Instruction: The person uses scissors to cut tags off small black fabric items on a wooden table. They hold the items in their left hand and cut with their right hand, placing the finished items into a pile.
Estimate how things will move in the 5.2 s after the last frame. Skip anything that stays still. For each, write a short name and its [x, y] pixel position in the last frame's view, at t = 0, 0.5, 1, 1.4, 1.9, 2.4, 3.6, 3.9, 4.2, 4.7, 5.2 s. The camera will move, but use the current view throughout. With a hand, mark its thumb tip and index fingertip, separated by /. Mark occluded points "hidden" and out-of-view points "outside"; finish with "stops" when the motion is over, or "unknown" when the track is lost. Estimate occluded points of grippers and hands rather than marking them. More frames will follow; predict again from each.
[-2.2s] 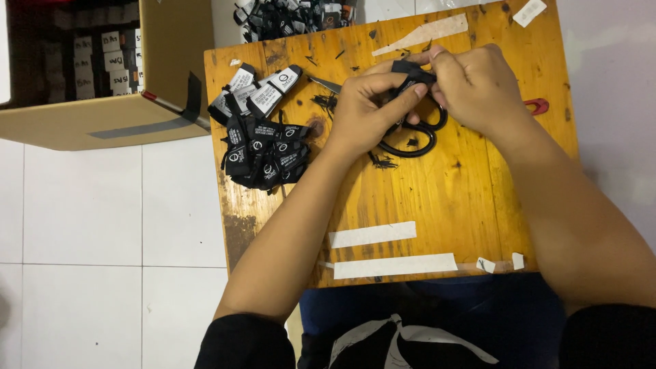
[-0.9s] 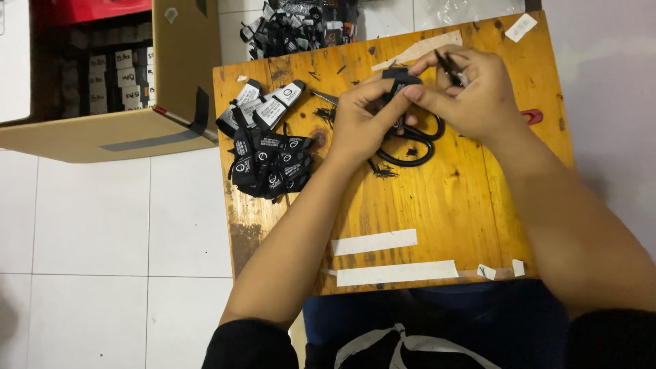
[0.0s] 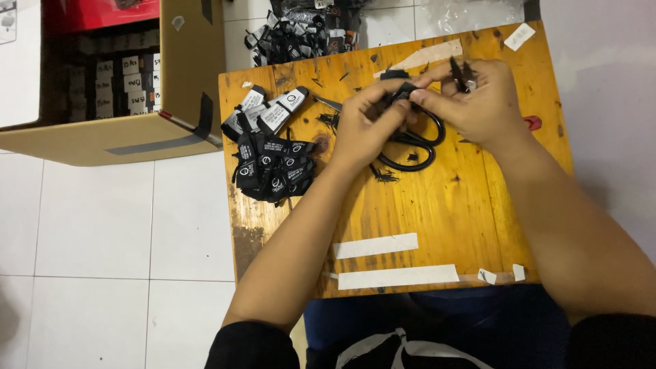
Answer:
small black thread snips: [463, 79] [450, 81] [456, 74] [458, 74] [446, 66] [432, 90] [430, 92] [428, 97] [428, 99] hidden hidden
left hand: [408, 102]/[415, 87] [400, 96]/[402, 62] [408, 100]/[409, 72] [408, 104]/[415, 108] [407, 98]/[414, 96] [409, 97]/[415, 92] [409, 98]/[417, 98] [414, 103]/[419, 106] stops
right hand: [414, 91]/[419, 87] [411, 89]/[421, 92] [411, 87]/[413, 77] [414, 86]/[420, 88] [449, 59]/[426, 82] [434, 65]/[438, 122] [431, 67]/[440, 125] [430, 71]/[436, 124] stops

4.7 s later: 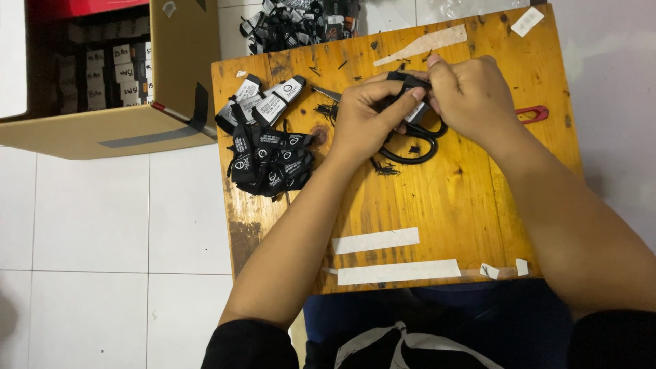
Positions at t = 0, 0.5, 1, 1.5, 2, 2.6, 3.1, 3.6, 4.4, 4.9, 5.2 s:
black fabric label: [407, 82] [407, 82] [406, 82] [406, 82] [404, 80] [392, 95] [389, 70] [395, 71] [407, 75] [404, 78] [411, 79]
small black thread snips: hidden hidden hidden hidden [438, 68] [461, 72] [440, 83] [448, 69] [467, 55] [460, 61] [470, 52]
left hand: [419, 95]/[425, 94] [419, 95]/[425, 93] [420, 95]/[426, 92] [419, 94]/[425, 92] [419, 92]/[424, 93] [384, 72]/[413, 69] [393, 83]/[390, 35] [400, 87]/[390, 37] [410, 86]/[413, 77] [410, 88]/[415, 81] [415, 93]/[419, 81]
right hand: [433, 60]/[438, 116] [432, 58]/[439, 115] [432, 57]/[441, 114] [433, 57]/[448, 112] [447, 43]/[452, 106] [412, 85]/[414, 75] [402, 87]/[409, 88] [406, 81]/[417, 74] [424, 66]/[429, 64] [416, 77]/[420, 70] [430, 71]/[432, 76]

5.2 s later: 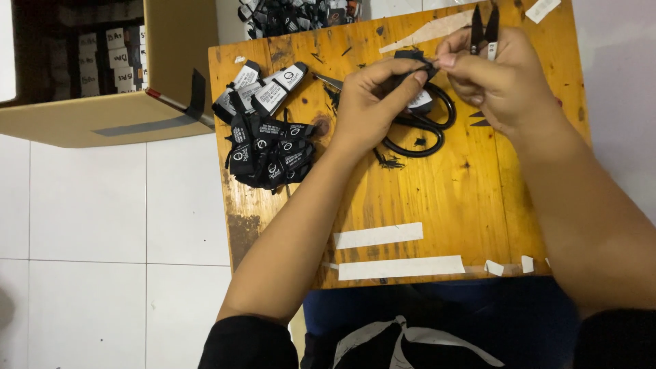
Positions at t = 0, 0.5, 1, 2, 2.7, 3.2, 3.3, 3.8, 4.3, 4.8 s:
small black thread snips: [484, 37] [510, 17] [449, 62] [445, 71] [453, 49] [487, 34] [511, 17] [460, 61] [443, 68] [442, 71]
left hand: [423, 81]/[428, 68] [424, 84]/[429, 85] [420, 75]/[427, 67] [424, 81]/[431, 72] [415, 72]/[418, 64] [424, 80]/[428, 74] [425, 78]/[430, 73] [420, 72]/[424, 61] [423, 78]/[427, 68] [425, 79]/[429, 70]
right hand: [440, 58]/[443, 63] [476, 33]/[488, 58] [456, 33]/[457, 95] [445, 41]/[454, 100] [466, 25]/[454, 84] [438, 42]/[442, 45] [469, 19]/[466, 24] [469, 19]/[450, 90] [450, 39]/[448, 103] [444, 38]/[448, 106]

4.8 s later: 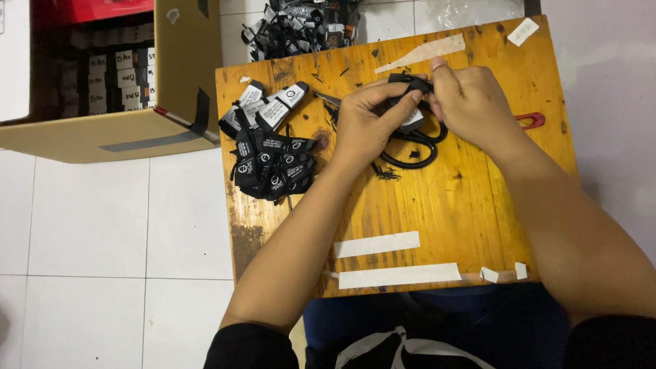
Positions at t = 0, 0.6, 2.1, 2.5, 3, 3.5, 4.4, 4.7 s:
small black thread snips: [433, 90] [433, 86] [430, 88] [432, 86] [431, 93] [431, 92] [448, 99] [452, 77]
left hand: [417, 98]/[420, 89] [410, 91]/[413, 84] [412, 92]/[415, 85] [412, 93]/[415, 85] [415, 96]/[420, 92] [417, 95]/[420, 91] [397, 88]/[411, 61] [399, 88]/[404, 53]
right hand: [433, 61]/[439, 122] [435, 59]/[438, 121] [436, 62]/[446, 123] [434, 59]/[445, 123] [432, 62]/[439, 125] [431, 61]/[440, 124] [405, 113]/[403, 102] [416, 85]/[417, 85]

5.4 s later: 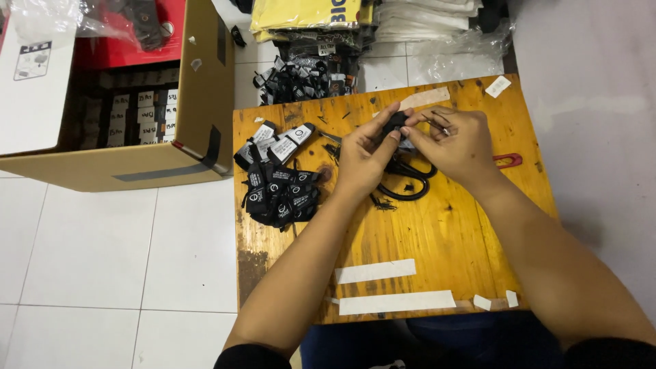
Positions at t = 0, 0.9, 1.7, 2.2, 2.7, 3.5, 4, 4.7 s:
small black thread snips: [439, 126] [446, 121] [418, 130] stops
left hand: [400, 133]/[399, 101] [406, 135]/[407, 123] [407, 128]/[403, 123] [409, 128]/[406, 125] [410, 130]/[406, 125] [411, 134]/[408, 128] stops
right hand: [406, 125]/[409, 122] [410, 130]/[413, 124] [421, 110]/[426, 154] [421, 110]/[431, 155] [420, 109]/[431, 156] [420, 110]/[428, 156] [421, 115]/[429, 159] [419, 113]/[434, 157]

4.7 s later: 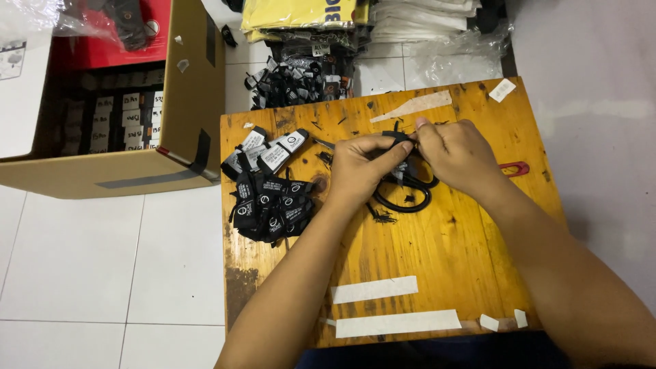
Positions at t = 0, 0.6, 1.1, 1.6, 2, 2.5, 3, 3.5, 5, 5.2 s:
right hand: [421, 121]/[437, 168] [420, 117]/[438, 168] [424, 118]/[436, 171] [421, 119]/[439, 169] [421, 117]/[438, 166] [421, 122]/[437, 170] [420, 119]/[436, 168] [429, 113]/[435, 166] [431, 107]/[432, 168] [426, 119]/[433, 170]

